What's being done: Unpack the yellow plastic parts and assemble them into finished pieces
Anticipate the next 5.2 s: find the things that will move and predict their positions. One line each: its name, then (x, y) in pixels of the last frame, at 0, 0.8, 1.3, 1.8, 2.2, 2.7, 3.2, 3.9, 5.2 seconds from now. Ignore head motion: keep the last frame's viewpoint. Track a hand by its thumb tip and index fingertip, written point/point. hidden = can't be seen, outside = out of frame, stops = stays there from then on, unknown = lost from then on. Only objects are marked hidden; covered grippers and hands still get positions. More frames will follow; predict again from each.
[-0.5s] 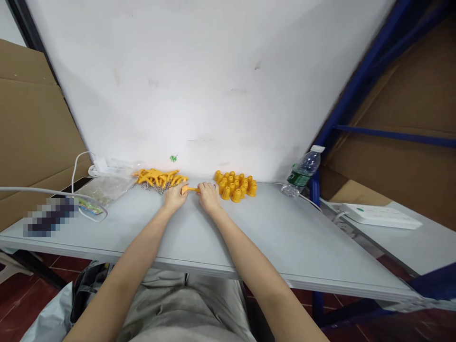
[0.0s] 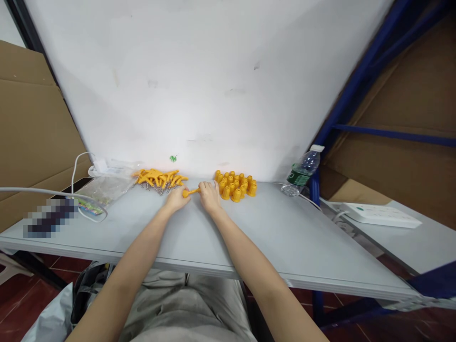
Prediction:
yellow T-handle corkscrew: (188, 193) (184, 189) (174, 180) (171, 169) (165, 180) hidden hidden hidden hidden
yellow plastic sleeve: (202, 189) (204, 187) (212, 186) (215, 190) (215, 191) (215, 190) (214, 190) (210, 189) (203, 187)
left hand: (187, 197)/(188, 191) (184, 191)/(184, 186) (174, 184)/(173, 180) (171, 177)/(174, 171) (168, 183)/(174, 180) (163, 177)/(169, 174) (167, 186)/(174, 183) (169, 182)/(175, 180) (173, 189)/(177, 182)
right hand: (202, 189)/(198, 189) (203, 188)/(202, 186) (210, 188)/(210, 183) (216, 193)/(215, 181) (214, 193)/(214, 180) (213, 192)/(215, 179) (212, 193)/(212, 181) (208, 193)/(207, 183) (204, 191)/(201, 184)

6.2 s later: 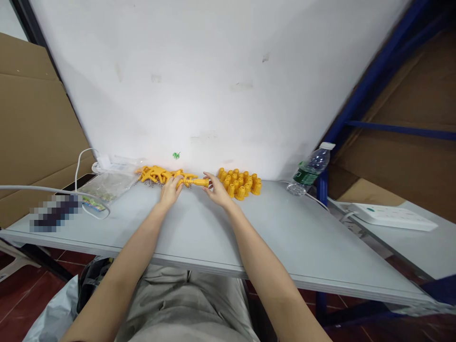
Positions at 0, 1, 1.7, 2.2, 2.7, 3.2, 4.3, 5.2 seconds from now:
right hand: (203, 187)/(200, 174) (202, 183)/(202, 182) (203, 183)/(203, 173) (204, 177)/(202, 174) (202, 183)/(202, 176) (204, 179)/(202, 180) (204, 180)/(202, 176) (206, 178)/(204, 186)

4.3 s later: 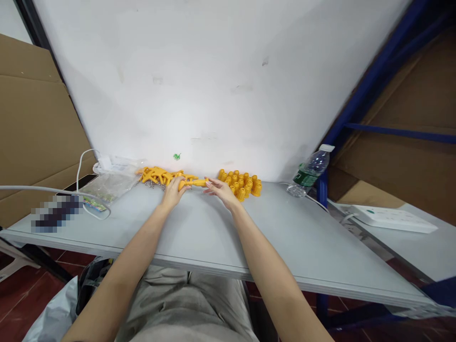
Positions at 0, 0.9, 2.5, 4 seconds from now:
yellow plastic sleeve: (202, 182) (204, 186) hidden (222, 179)
yellow T-handle corkscrew: (185, 183) (186, 185) hidden (216, 177)
left hand: (188, 185)/(186, 180) (188, 188)/(187, 181) (189, 195)/(193, 184) (190, 194)/(194, 189)
right hand: (204, 181)/(203, 178) (206, 179)/(205, 187) unknown

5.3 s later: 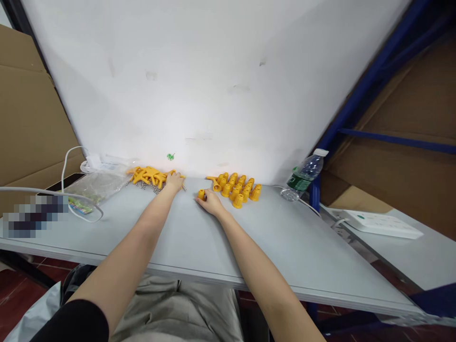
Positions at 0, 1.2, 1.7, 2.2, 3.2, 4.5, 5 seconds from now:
yellow plastic sleeve: (202, 195) (202, 195) (202, 194) (204, 192) (198, 188) stops
left hand: (181, 184)/(185, 183) (183, 173)/(186, 173) (169, 172)/(171, 173) (173, 182)/(174, 178) (176, 188)/(180, 179) stops
right hand: (196, 199)/(202, 199) (196, 199)/(202, 199) (196, 198)/(201, 198) (204, 197)/(203, 190) (200, 191)/(195, 185) (202, 185)/(204, 191) (200, 189)/(200, 184)

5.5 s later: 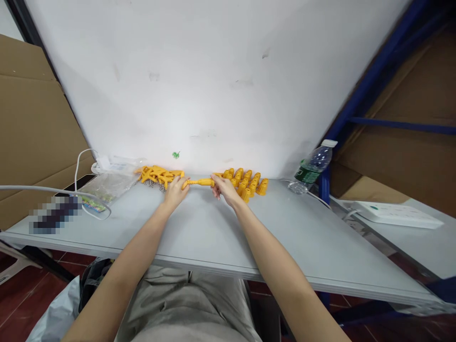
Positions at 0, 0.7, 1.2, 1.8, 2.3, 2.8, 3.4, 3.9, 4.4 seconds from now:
yellow plastic sleeve: (207, 181) (203, 181) (203, 182) (203, 182) (203, 183) (214, 177) (217, 181) stops
yellow T-handle corkscrew: (187, 182) (186, 183) (185, 183) (186, 183) (187, 183) (210, 173) (214, 175) stops
left hand: (186, 185)/(189, 178) (190, 185)/(189, 177) (190, 186)/(189, 179) (190, 187)/(189, 180) (192, 188)/(189, 178) (194, 197)/(196, 191) (193, 197)/(196, 195) (192, 197)/(196, 194) (188, 195)/(191, 186)
right hand: (209, 172)/(214, 187) (206, 181)/(205, 180) (206, 181)/(208, 183) (205, 177)/(208, 183) (205, 179)/(206, 182) (213, 181)/(214, 177) (213, 186)/(213, 177) (219, 194)/(210, 183) (243, 187)/(242, 180)

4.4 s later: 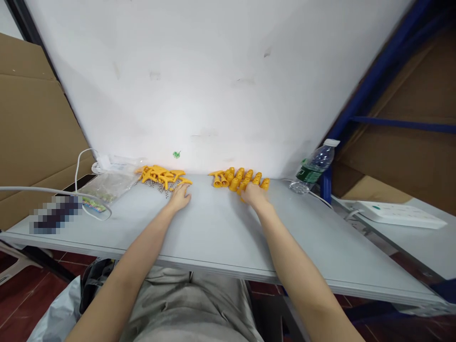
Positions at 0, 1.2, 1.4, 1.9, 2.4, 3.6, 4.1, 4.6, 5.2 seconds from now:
yellow plastic sleeve: (245, 194) (220, 192) (220, 191) (216, 192) (217, 192) (169, 198) (167, 188) stops
yellow T-handle corkscrew: hidden hidden (162, 178) (150, 198) stops
left hand: (188, 194)/(191, 186) (174, 179)/(177, 171) (161, 172)/(165, 166) (153, 167)/(157, 163) (153, 167)/(156, 162) (140, 159)/(136, 156) (149, 159)/(143, 155) (141, 163)/(138, 159) (130, 167)/(126, 163)
right hand: (243, 187)/(243, 180) (213, 196)/(220, 194) (213, 195)/(219, 194) (212, 197)/(212, 191) (212, 197)/(212, 191) (170, 203)/(166, 199) (165, 192)/(161, 182) (161, 187)/(161, 177) (165, 190)/(161, 177)

